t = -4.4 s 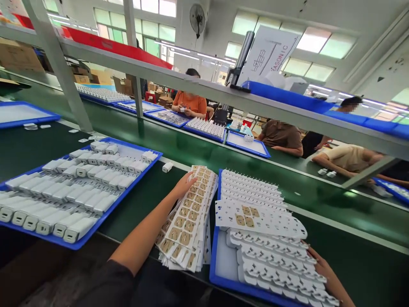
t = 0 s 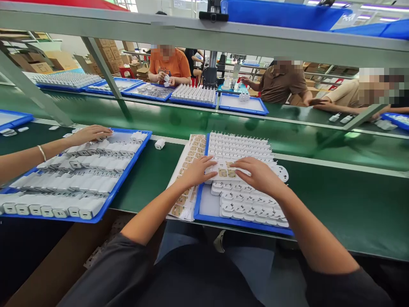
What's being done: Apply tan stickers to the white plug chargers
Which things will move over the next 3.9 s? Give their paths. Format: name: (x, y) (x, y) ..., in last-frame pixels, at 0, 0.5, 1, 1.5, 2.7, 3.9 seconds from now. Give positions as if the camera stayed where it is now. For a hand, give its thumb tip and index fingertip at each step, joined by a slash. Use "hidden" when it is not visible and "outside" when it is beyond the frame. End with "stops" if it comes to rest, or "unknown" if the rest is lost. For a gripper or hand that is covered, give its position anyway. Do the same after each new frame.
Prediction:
white plug charger: hidden hidden hidden (212, 194) (211, 212) (210, 214)
tan sticker: hidden hidden (245, 182) (226, 232) (218, 216) (213, 216)
left hand: (217, 174)/(217, 164) (217, 174)/(217, 164) (218, 179)/(218, 167) (212, 200)/(206, 191) (214, 221)/(213, 204) (213, 222)/(214, 207)
right hand: (235, 171)/(228, 168) (222, 169)/(219, 171) (249, 181)/(247, 181) (234, 230)/(235, 232) (226, 214)/(227, 215) (219, 212)/(220, 212)

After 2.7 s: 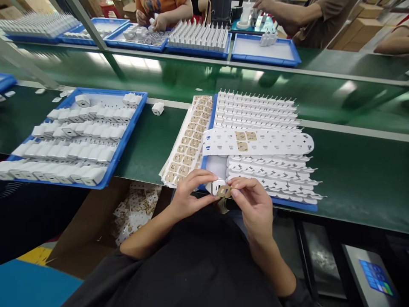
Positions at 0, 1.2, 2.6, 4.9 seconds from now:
white plug charger: (216, 186) (215, 188) (205, 185) (154, 106)
tan sticker: (224, 191) (217, 190) (209, 193) hidden
left hand: (219, 196)/(219, 179) (218, 196)/(219, 181) (208, 191)/(202, 180) (160, 109)/(156, 106)
right hand: (233, 190)/(235, 190) (225, 186)/(226, 187) (212, 195)/(208, 196) unknown

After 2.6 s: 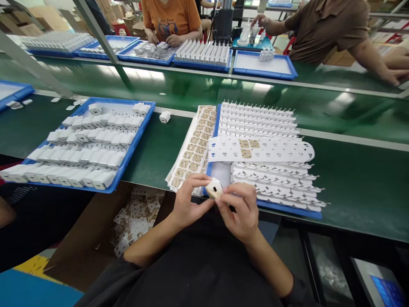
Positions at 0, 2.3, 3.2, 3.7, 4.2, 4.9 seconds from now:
white backing sheet with a few tan stickers: (261, 150) (261, 150) (258, 149) (260, 148) (263, 142) (265, 165)
white plug charger: (214, 188) (165, 115) (170, 116) stops
left hand: (215, 196)/(210, 184) (168, 118)/(164, 114) (230, 143)/(230, 138) (242, 141)/(245, 132) (238, 132)/(242, 126) (238, 196)/(241, 186)

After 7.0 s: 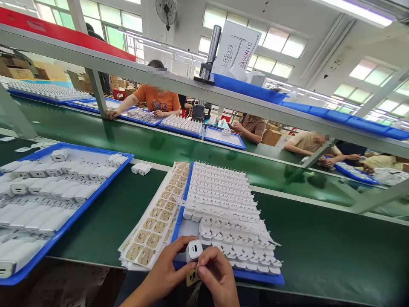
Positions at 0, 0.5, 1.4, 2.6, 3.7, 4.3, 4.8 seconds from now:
white plug charger: (194, 250) (194, 253) (190, 256) (188, 258) (183, 257) (166, 245) (134, 249)
tan sticker: (192, 276) (192, 280) (195, 258) (192, 260) (187, 263) (171, 243) (145, 247)
left hand: (196, 263)/(198, 240) (194, 260)/(195, 239) (192, 269)/(195, 243) (192, 270)/(194, 245) (188, 265)/(186, 260) (173, 256)/(167, 238) (148, 253)/(143, 239)
right hand: (203, 266)/(202, 268) (201, 269)/(200, 269) (204, 252)/(205, 249) (199, 254)/(202, 251) (192, 252)/(190, 251) (180, 260)/(175, 262) (154, 236)/(149, 236)

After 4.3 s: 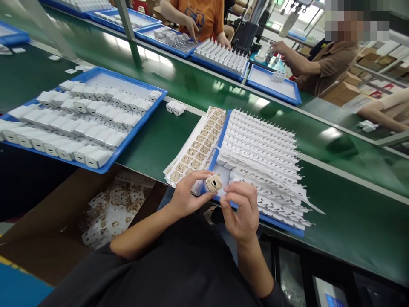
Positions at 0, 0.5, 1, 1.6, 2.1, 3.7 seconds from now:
white backing sheet with a few tan stickers: (265, 177) (265, 177) (265, 177) (265, 177) (265, 177) (273, 163)
white plug charger: (213, 183) (193, 179) (131, 159) (187, 114) (190, 113) (190, 113)
tan sticker: (214, 182) (192, 179) (141, 204) hidden hidden hidden
left hand: (215, 192)/(212, 178) (194, 184)/(192, 172) (132, 164)/(123, 150) (188, 121)/(185, 115) (199, 134)/(195, 128) (230, 128)/(231, 125)
right hand: (224, 198)/(221, 199) (199, 172)/(196, 172) (139, 201)/(140, 201) (147, 207)/(148, 203) (178, 225)/(170, 220) (277, 167)/(271, 163)

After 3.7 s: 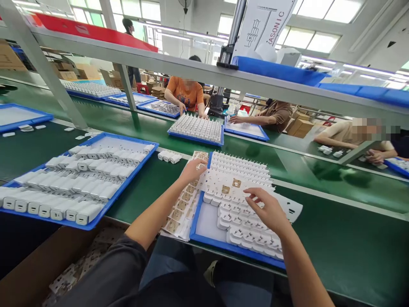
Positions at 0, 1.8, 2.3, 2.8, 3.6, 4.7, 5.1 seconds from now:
white backing sheet with a few tan stickers: (246, 193) (241, 189) (242, 191) (243, 190) (235, 185) (234, 202) (235, 193)
tan sticker: (226, 189) (226, 189) (226, 189) (226, 189) (226, 189) (237, 203) (242, 208)
blue tray full of white chargers: (197, 130) (229, 144) (256, 156) (293, 172) (351, 246) (342, 235) (342, 235)
left hand: (208, 168)/(209, 164) (211, 185)/(214, 177) (211, 186)/(216, 178) (212, 184)/(214, 180) (209, 184)/(207, 181) (221, 194)/(222, 191) (219, 185)/(219, 181)
right hand: (247, 196)/(243, 193) (253, 157)/(255, 158) unknown

